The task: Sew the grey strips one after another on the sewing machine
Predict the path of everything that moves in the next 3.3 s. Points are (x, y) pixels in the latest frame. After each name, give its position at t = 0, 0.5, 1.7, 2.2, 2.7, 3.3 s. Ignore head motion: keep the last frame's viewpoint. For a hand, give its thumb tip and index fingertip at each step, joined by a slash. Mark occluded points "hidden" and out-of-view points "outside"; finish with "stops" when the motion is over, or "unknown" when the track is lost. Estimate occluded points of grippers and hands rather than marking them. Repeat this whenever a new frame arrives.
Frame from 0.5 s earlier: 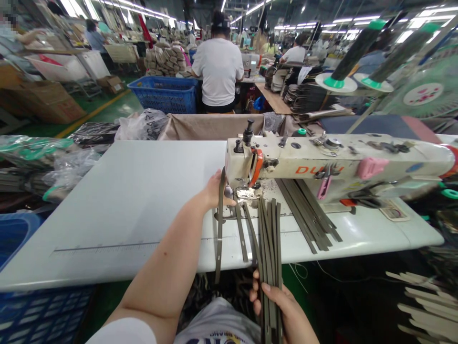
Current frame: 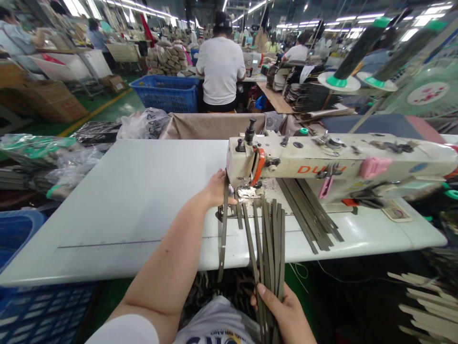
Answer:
large bunch of grey strips: (270, 268) (273, 265) (268, 249) (267, 249) (269, 253) (269, 264)
curved grey strip: hidden (224, 209) hidden hidden (216, 226) (223, 229)
grey strip: (250, 247) (249, 245) (243, 232) (243, 231) (242, 236) (239, 219)
right hand: (257, 279)/(257, 284) (257, 281)/(259, 279) (248, 262)/(254, 268) (247, 260)/(253, 267) (252, 258)/(256, 267) (259, 275)/(255, 275)

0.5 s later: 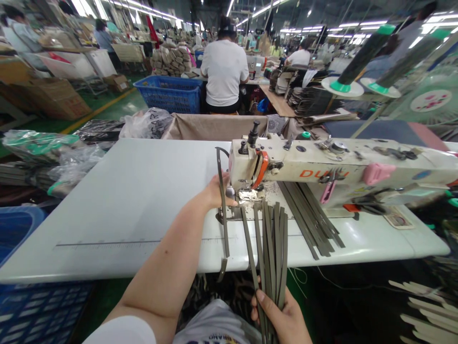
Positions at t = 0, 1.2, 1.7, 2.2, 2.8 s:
large bunch of grey strips: (273, 269) (268, 253) (267, 253) (269, 257) (269, 269)
curved grey strip: (224, 210) hidden hidden (216, 227) (223, 230)
grey strip: (249, 248) (243, 234) (243, 234) (242, 239) (240, 221)
right hand: (257, 285)/(258, 283) (248, 266)/(254, 272) (247, 263)/(253, 270) (252, 261)/(256, 271) (259, 280)/(255, 278)

